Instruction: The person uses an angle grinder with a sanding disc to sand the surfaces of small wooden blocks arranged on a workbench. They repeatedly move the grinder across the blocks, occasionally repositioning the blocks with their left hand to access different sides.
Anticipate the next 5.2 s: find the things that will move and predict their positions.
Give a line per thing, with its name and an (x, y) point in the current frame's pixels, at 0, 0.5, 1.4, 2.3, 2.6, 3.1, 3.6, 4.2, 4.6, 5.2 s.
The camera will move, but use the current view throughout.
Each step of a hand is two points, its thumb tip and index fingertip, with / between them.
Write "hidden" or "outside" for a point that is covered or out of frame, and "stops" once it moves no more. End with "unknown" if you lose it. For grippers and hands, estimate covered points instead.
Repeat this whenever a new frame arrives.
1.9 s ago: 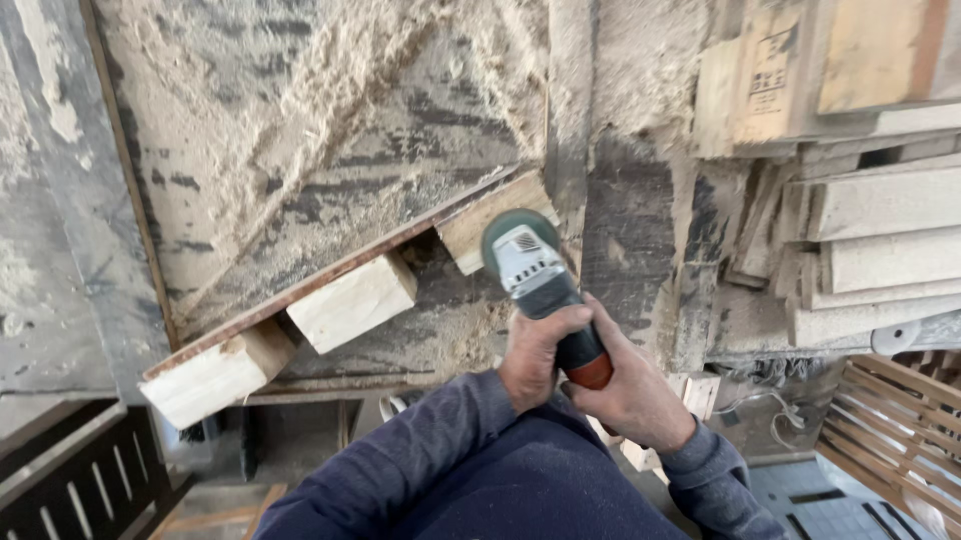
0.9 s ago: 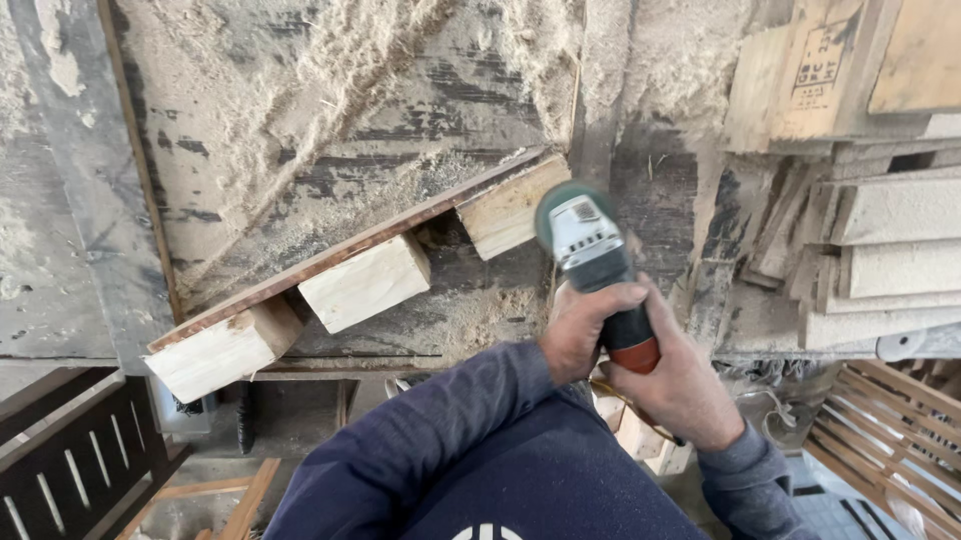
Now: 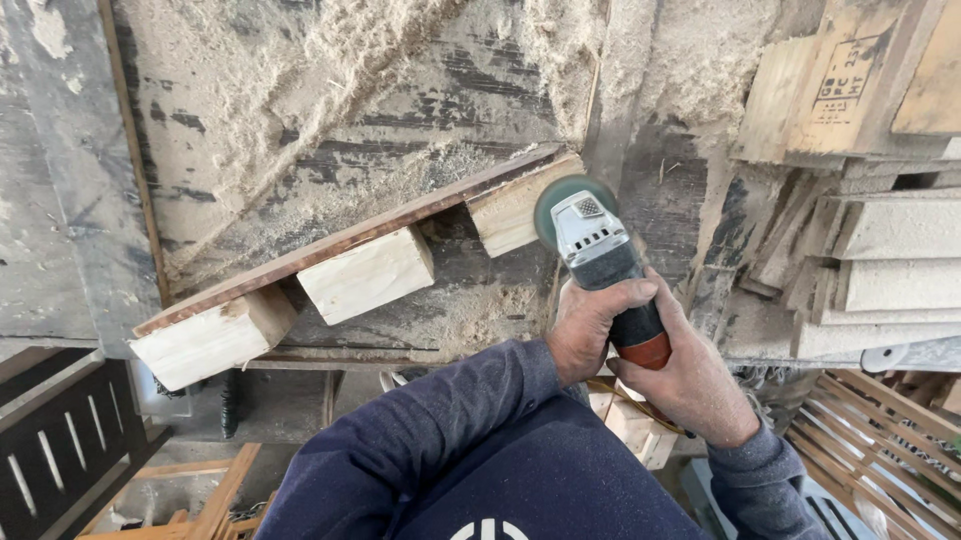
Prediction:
angle grinder with sanding disc: (608, 274) (554, 267) (598, 258) (570, 247) (571, 251) (643, 250) (536, 287) (648, 260) (573, 267) (537, 294)
left hand: (644, 286)/(642, 270) (590, 279)/(590, 267) (637, 268)/(632, 252) (608, 255)/(602, 243) (609, 260)/(605, 250) (683, 260)/(680, 253) (571, 297)/(568, 287) (688, 278)/(684, 266) (614, 278)/(608, 267) (571, 312)/(565, 295)
right hand: (618, 361)/(655, 261) (571, 365)/(604, 256) (606, 347)/(645, 250) (589, 348)/(610, 246) (588, 347)/(619, 241) (636, 337)/(687, 252) (561, 374)/(580, 270) (643, 349)/(693, 257) (584, 366)/(613, 269) (541, 395)/(562, 300)

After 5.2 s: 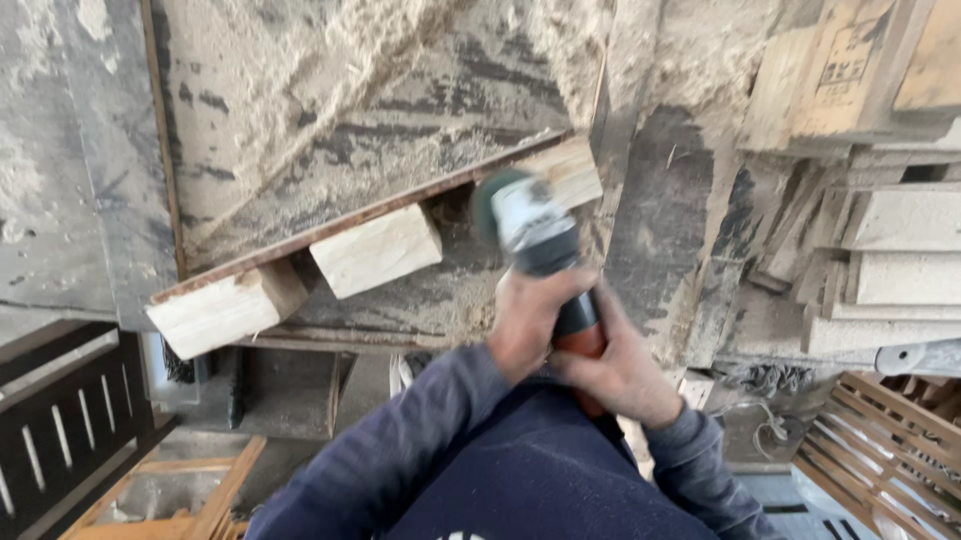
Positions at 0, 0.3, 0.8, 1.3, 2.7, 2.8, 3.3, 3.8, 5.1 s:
angle grinder with sanding disc: (551, 260) (610, 249) (523, 283) (615, 243) (553, 251) (536, 280) (562, 273) (551, 294) (587, 304)
left hand: (585, 274)/(579, 261) (646, 254)/(642, 249) (552, 287)/(551, 279) (647, 261)/(643, 252) (585, 263)/(584, 259) (573, 290)/(572, 284) (602, 286)/(595, 275) (585, 314)/(579, 304) (623, 347)/(601, 287)
right hand: (553, 361)/(576, 269) (594, 337)/(641, 248) (529, 372)/(560, 277) (592, 343)/(627, 271) (524, 349)/(570, 263) (512, 369)/(567, 280) (534, 359)/(589, 271) (536, 387)/(581, 293) (561, 337)/(590, 282)

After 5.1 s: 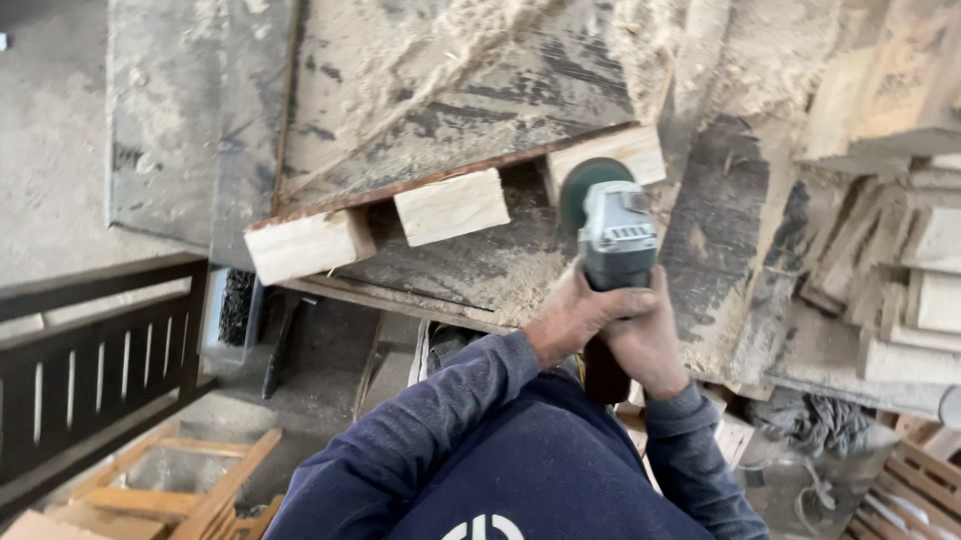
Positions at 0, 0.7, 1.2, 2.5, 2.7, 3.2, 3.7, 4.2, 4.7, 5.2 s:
angle grinder with sanding disc: (617, 270) (619, 251) (610, 244) (586, 218) (593, 206) (556, 183) (668, 281) (616, 302) (454, 332) (292, 362)
wooden plank with three attached blocks: (451, 201) (417, 193) (339, 79) (426, 91) (433, 110) (419, 179) (416, 212) (433, 215) stops
left hand: (649, 299)/(632, 258) (453, 224)/(436, 146) (377, 78)/(286, 61) (489, 128)/(465, 34) (493, 134)/(452, 45) (463, 212)/(445, 129) (450, 254)/(436, 165) (559, 354)/(549, 312) (475, 343)/(480, 319) (315, 363)/(324, 345)
right hand: (590, 301)/(622, 256) (596, 282)/(602, 253) (585, 266)/(588, 247) (552, 238)/(561, 222) (558, 239)/(562, 220) (532, 225)/(542, 195) (631, 298)/(648, 275) (590, 335)/(615, 284) (462, 378)/(472, 314) (298, 406)/(297, 332)

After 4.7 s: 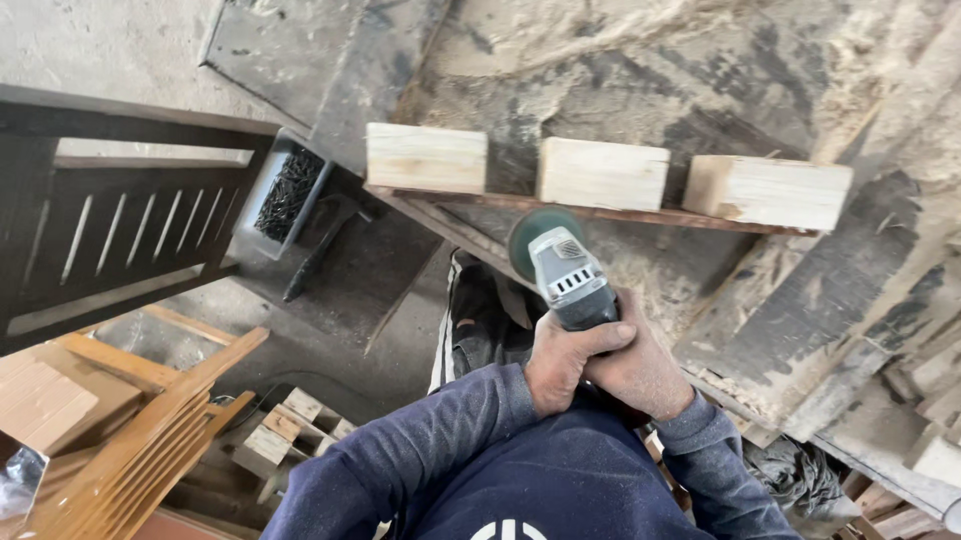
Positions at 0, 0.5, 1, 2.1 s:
angle grinder with sanding disc: (584, 309) (397, 281) (446, 277) (541, 296)
left hand: (625, 330)/(618, 306) (428, 291)/(432, 274) (476, 288)/(481, 276) (573, 314)/(572, 301)
right hand: (575, 357)/(599, 296) (402, 331)/(412, 250) (443, 334)/(457, 253) (535, 352)/(559, 276)

